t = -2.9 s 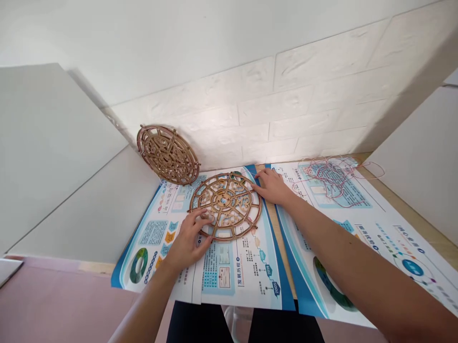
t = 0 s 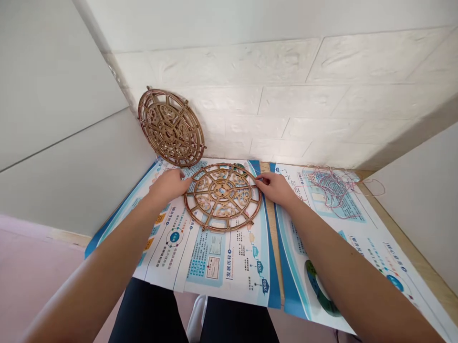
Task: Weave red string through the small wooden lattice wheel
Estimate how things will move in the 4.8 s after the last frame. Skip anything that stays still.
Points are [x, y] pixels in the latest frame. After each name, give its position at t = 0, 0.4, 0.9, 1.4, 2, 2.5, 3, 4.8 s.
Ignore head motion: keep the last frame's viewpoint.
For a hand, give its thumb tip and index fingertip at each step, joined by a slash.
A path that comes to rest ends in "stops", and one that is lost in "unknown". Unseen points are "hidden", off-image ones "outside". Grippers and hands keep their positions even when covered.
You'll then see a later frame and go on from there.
small wooden lattice wheel: [223, 194] [226, 197] [229, 201] [227, 200] [226, 201] [224, 201] [222, 200] [222, 196]
left hand: [192, 180]/[185, 183] [196, 174]/[194, 175] [202, 179]/[203, 175] [200, 174]/[196, 164] [207, 175]/[205, 178] [204, 175]/[199, 178] [200, 173]/[196, 178] [198, 172]/[206, 165]
right hand: [257, 181]/[254, 183] [256, 179]/[255, 180] [253, 178]/[253, 179] [253, 176]/[256, 180] [251, 177]/[254, 180] [252, 171]/[254, 177] [250, 159]/[254, 169] [231, 174]/[230, 170]

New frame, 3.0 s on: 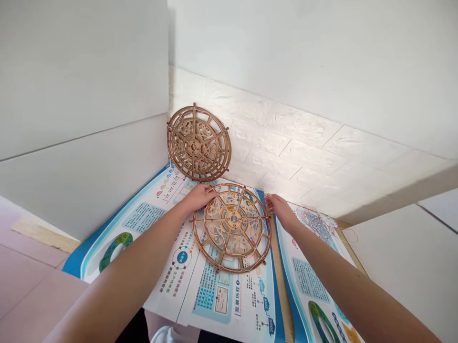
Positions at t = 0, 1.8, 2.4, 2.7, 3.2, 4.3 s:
left hand: [219, 194]/[214, 198] [222, 195]/[224, 186] [221, 203]/[220, 183] [222, 206]/[221, 183] [223, 207]/[220, 183] [220, 191]/[220, 188]
right hand: [267, 194]/[265, 202] [246, 201]/[244, 197] stops

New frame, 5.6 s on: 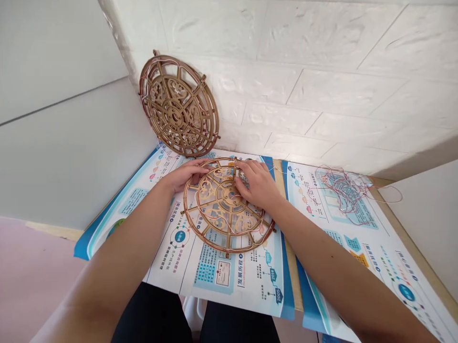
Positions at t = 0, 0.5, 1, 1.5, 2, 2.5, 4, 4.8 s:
right hand: [237, 177]/[232, 165] [242, 175]/[239, 163] [242, 175]/[236, 171] [243, 176]/[237, 169] [244, 175]/[239, 170] [247, 170]/[240, 169] [237, 177]/[234, 170] [237, 178]/[235, 171]

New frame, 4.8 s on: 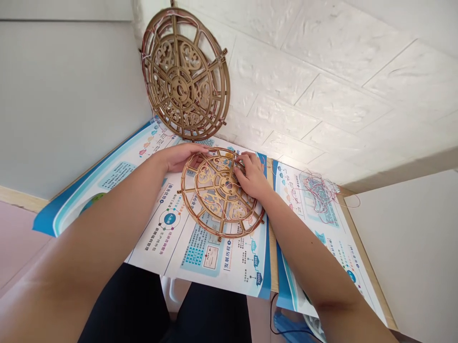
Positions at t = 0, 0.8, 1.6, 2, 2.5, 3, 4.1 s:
right hand: [235, 168]/[234, 162] [236, 167]/[232, 160] [236, 167]/[233, 160] [236, 167]/[232, 158] [236, 167]/[231, 160] [234, 167]/[231, 160] [238, 165]/[238, 154]

